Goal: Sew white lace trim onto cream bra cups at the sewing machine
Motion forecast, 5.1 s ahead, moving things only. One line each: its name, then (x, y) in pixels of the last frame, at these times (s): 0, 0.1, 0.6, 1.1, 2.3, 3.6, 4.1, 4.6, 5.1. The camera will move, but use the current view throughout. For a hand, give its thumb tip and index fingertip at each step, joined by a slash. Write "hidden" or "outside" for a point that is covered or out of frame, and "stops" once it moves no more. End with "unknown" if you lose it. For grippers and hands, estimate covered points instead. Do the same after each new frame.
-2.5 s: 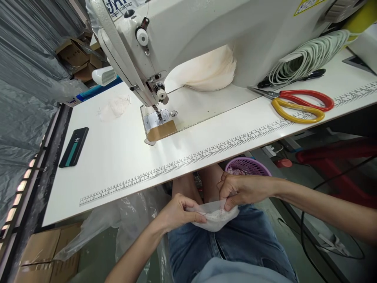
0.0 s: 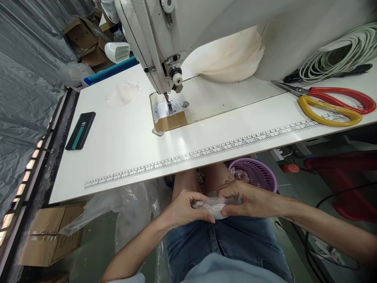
left hand: (219, 221)/(216, 208) (219, 217)/(216, 211) (212, 217)/(211, 211) (214, 215)/(210, 213) (212, 218)/(210, 211) (211, 212)/(208, 210) (206, 208)/(203, 204) stops
right hand: (222, 214)/(232, 213) (222, 215)/(231, 213) (223, 220)/(227, 217) (216, 213)/(226, 214) (215, 213)/(226, 215) (227, 214)/(228, 216) (236, 220)/(228, 211) (238, 217)/(234, 215) (243, 217)/(234, 214)

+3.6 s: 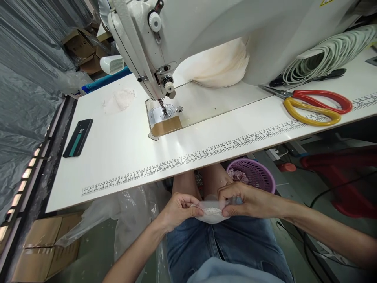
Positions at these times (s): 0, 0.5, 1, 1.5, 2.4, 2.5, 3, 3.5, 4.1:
white lace fabric pieces: (212, 211) (212, 211) (209, 212) (211, 210) (154, 170) (148, 166) (120, 147) stops
sheer cup with lace trim: hidden hidden hidden hidden hidden hidden (243, 172) (224, 194) (232, 208)
left hand: (207, 213)/(204, 211) (202, 210)/(200, 206) stops
right hand: (222, 215)/(224, 216) (231, 220)/(224, 212) (232, 217)/(230, 216) (237, 216)/(230, 214) (223, 210)/(216, 203) (227, 209)/(216, 198) (248, 139)/(242, 146) (227, 179)/(222, 168) (245, 195)/(236, 200)

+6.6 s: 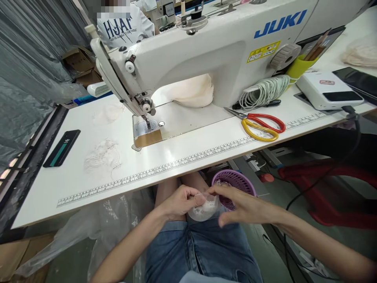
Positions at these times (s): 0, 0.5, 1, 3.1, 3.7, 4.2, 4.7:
sheer cup with lace trim: (204, 207) (200, 216) (198, 215) (147, 190) (143, 151) (139, 138) (133, 126)
left hand: (210, 198)/(205, 208) (199, 213)/(193, 218) (200, 217)/(196, 218) (152, 176)/(152, 172) (145, 137)/(150, 141) (138, 131)/(148, 125) (143, 132)/(147, 135)
right hand: (220, 219)/(210, 199) (206, 217)/(213, 220) (203, 214)/(210, 219) (167, 173)/(164, 177) (151, 138)/(152, 143) (153, 128)/(150, 131) (152, 130)/(150, 133)

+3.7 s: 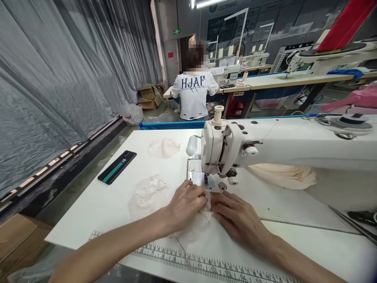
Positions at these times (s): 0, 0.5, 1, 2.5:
sheer cup with lace trim: (197, 220) (192, 195) (190, 178) (191, 152)
left hand: (203, 200)/(205, 206) (192, 183)/(205, 180) (201, 191)/(204, 197) (193, 142)/(182, 148)
right hand: (215, 210)/(212, 214) (217, 194)/(209, 192) (217, 198)/(209, 197) (221, 201)/(213, 197)

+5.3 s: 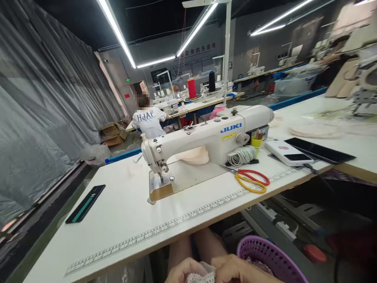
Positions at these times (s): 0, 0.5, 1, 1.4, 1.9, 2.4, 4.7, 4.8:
white lace fabric pieces: hidden hidden (203, 266) outside (203, 269) (202, 264) (188, 268) (189, 268)

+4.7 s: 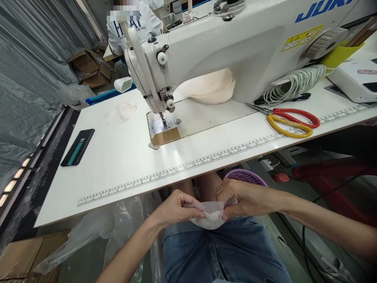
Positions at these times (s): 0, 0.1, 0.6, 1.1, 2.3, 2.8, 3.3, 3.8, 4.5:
white lace fabric pieces: (209, 215) (212, 215) (214, 215) (218, 212) (216, 214) (216, 214) (219, 217) (219, 220) (213, 223)
left hand: (207, 216)/(208, 212) (208, 217)/(208, 214) (209, 217)/(209, 215) (216, 219)/(211, 214) (221, 215)/(217, 212) (219, 209)/(215, 211) (215, 214)/(208, 214) (208, 216)/(202, 218) (212, 224)/(208, 223)
right hand: (224, 220)/(223, 220) (226, 220)/(224, 222) (227, 220)/(229, 221) (228, 217)/(231, 216) (223, 217)/(228, 217) (222, 217)/(228, 218) (234, 226)/(231, 223) (236, 222)/(233, 225) (232, 230)/(226, 226)

